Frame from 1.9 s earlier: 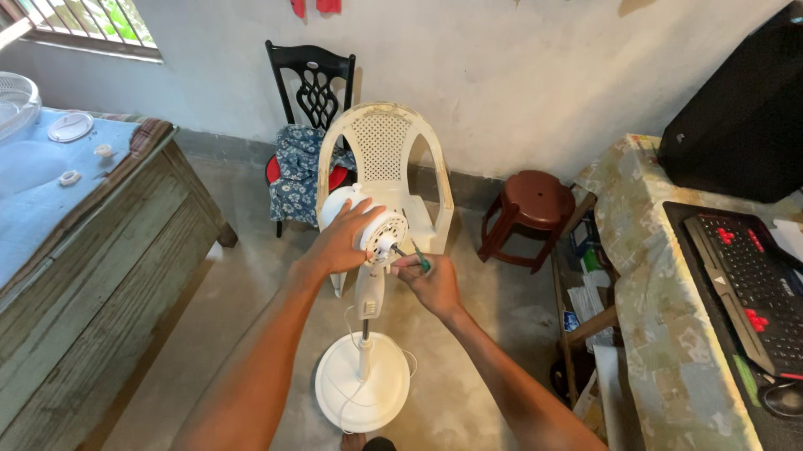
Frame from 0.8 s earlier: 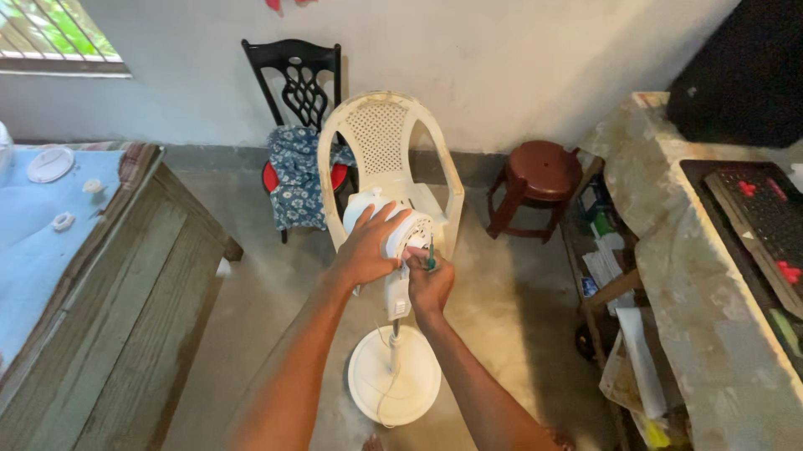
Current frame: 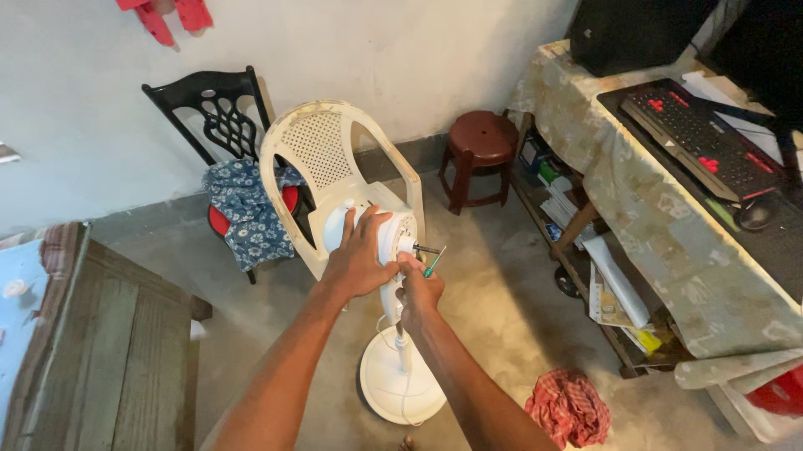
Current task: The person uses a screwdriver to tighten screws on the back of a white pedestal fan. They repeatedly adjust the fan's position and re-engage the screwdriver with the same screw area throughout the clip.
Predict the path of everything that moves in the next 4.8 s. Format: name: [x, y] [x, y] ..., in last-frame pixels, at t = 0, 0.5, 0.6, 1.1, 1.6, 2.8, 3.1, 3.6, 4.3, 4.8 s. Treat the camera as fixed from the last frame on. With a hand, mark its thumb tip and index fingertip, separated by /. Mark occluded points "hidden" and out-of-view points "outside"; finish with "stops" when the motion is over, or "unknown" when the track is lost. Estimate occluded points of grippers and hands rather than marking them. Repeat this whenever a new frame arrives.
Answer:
green-handled screwdriver: [433, 264] [433, 260] [429, 259] [425, 261] [430, 255] [428, 254] [429, 253] [451, 269] [421, 259] [421, 257]
left hand: [395, 268]/[384, 215] [385, 246]/[383, 215] [385, 245]/[382, 215] [393, 250]/[379, 210] [392, 240]/[383, 211] [393, 251]/[392, 205] stops
right hand: [402, 260]/[401, 256] [400, 258]/[397, 255] [399, 256]/[398, 254] [396, 259]/[392, 250] [401, 253]/[402, 256] [399, 256]/[393, 247] [401, 256]/[396, 250] [452, 275]/[448, 281] [422, 259]/[421, 259] [422, 260]/[420, 253]

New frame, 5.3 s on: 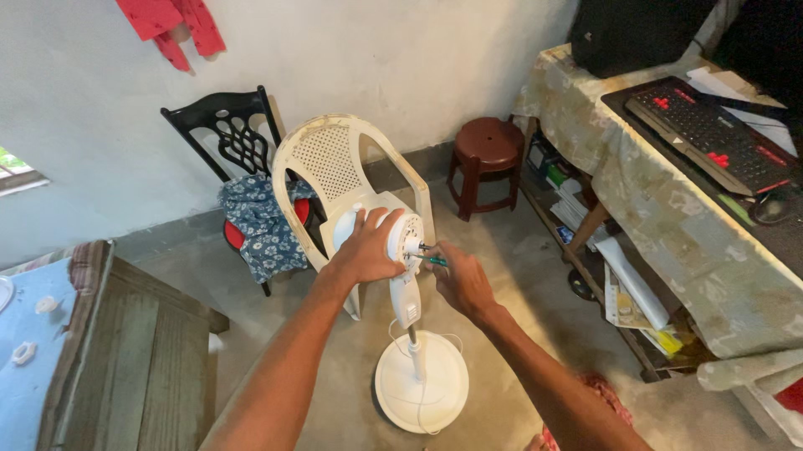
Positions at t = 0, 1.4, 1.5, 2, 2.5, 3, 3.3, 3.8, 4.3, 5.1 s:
left hand: [400, 274]/[400, 211] [412, 263]/[416, 256] [413, 263]/[416, 255] [413, 268]/[415, 257] [410, 267]/[417, 255] [411, 264]/[416, 259] [411, 266]/[417, 258] [412, 265]/[417, 259] [413, 273]/[424, 247] [414, 272]/[418, 261]
right hand: [431, 267]/[431, 254] [424, 269]/[432, 251] [431, 268]/[431, 256] [432, 266]/[432, 260] [434, 271]/[432, 257] [433, 267]/[434, 267] [437, 274]/[434, 256] [431, 266]/[440, 278] [433, 268]/[436, 262] [439, 277]/[437, 265]

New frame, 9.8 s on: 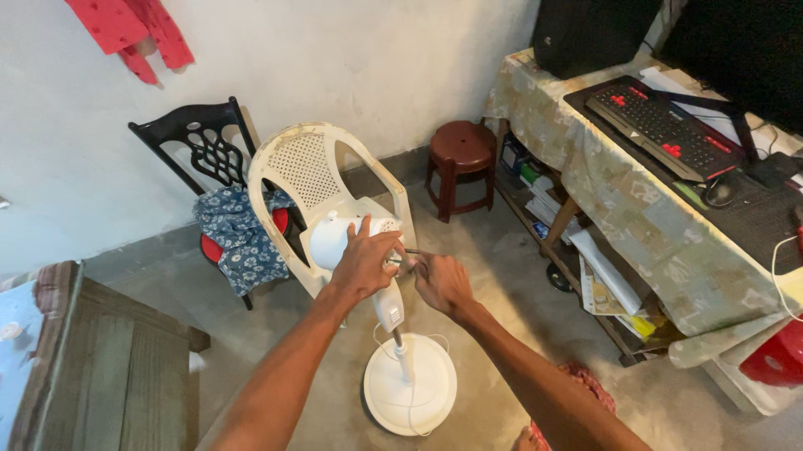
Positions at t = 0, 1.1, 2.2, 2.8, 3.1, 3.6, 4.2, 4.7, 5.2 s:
green-handled screwdriver: [405, 262] [413, 267] [409, 263] [422, 271] [418, 265] [413, 262] [417, 265] [418, 268] [412, 264]
right hand: [418, 268]/[418, 272] [423, 275]/[420, 264] [419, 271]/[414, 261] [414, 266]/[422, 272] [423, 272]/[424, 264] [421, 254]/[427, 271] [427, 272]/[427, 269] [422, 277]/[432, 260] [423, 269]/[423, 264]

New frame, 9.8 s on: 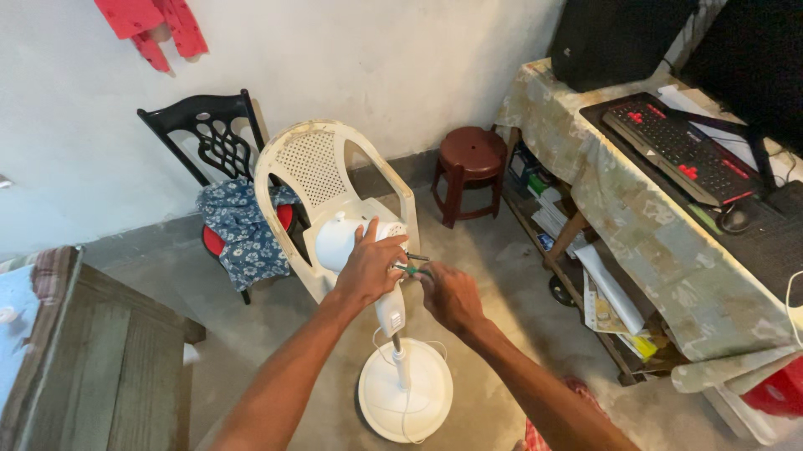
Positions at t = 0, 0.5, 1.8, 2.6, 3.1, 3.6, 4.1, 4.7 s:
white pedestal fan: [390, 311] [391, 310] [371, 355] [371, 355] [371, 355] [371, 355] [371, 355] [396, 326]
green-handled screwdriver: [412, 271] [412, 270] [721, 256] [739, 248] [742, 240] [749, 238] [638, 203] [531, 224]
left hand: [401, 277]/[405, 264] [400, 273]/[403, 266] [542, 253]/[534, 250] [546, 263]/[539, 263] [542, 272]/[536, 273] [529, 275]/[524, 274] [502, 294]/[497, 285] [407, 327]/[372, 282]
right hand: [421, 278]/[425, 274] [422, 270]/[425, 274] [719, 266]/[707, 266] [727, 256]/[735, 252] [727, 250]/[737, 246] [729, 241]/[737, 244] [616, 213]/[611, 211] [510, 238]/[510, 243]

